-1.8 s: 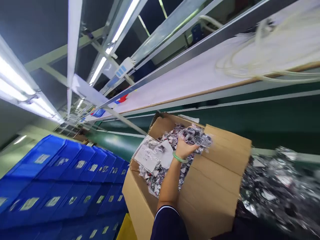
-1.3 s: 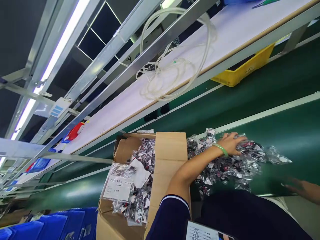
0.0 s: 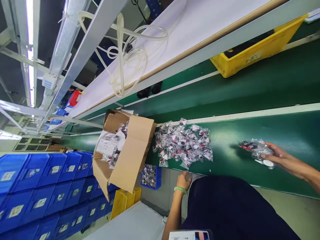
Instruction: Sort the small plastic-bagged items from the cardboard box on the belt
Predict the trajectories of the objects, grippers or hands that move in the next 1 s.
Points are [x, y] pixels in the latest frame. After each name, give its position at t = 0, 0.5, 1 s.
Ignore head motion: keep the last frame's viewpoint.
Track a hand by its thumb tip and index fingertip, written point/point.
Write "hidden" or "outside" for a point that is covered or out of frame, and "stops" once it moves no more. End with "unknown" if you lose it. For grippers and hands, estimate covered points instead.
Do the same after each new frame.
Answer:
small bunch of plastic-bagged parts: [258, 151] [254, 168] hidden
left hand: [191, 179]/[190, 172] [222, 156]/[216, 152] unknown
right hand: [258, 153]/[258, 143] [254, 169]/[244, 154] [207, 146]/[200, 138]

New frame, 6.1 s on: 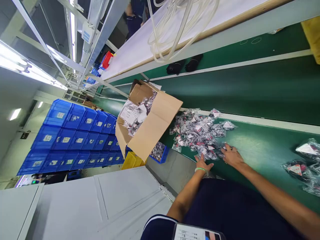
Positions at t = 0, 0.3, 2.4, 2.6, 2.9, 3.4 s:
small plastic-bagged part: hidden hidden [197, 140] [210, 147] hidden hidden
left hand: [214, 165]/[202, 153] [210, 158]/[207, 153] [198, 140]/[198, 138] [207, 146]/[206, 145] [214, 143]/[210, 129] [203, 130]/[200, 132]

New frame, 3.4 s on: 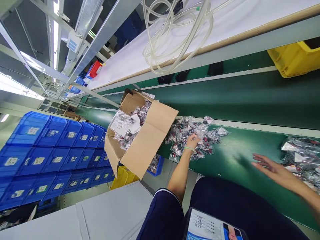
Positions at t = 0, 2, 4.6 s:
left hand: [201, 138]/[199, 140] [229, 153]/[221, 141] [222, 152]/[219, 138]
right hand: [252, 164]/[251, 155] [254, 185]/[252, 184] [275, 182]/[270, 182]

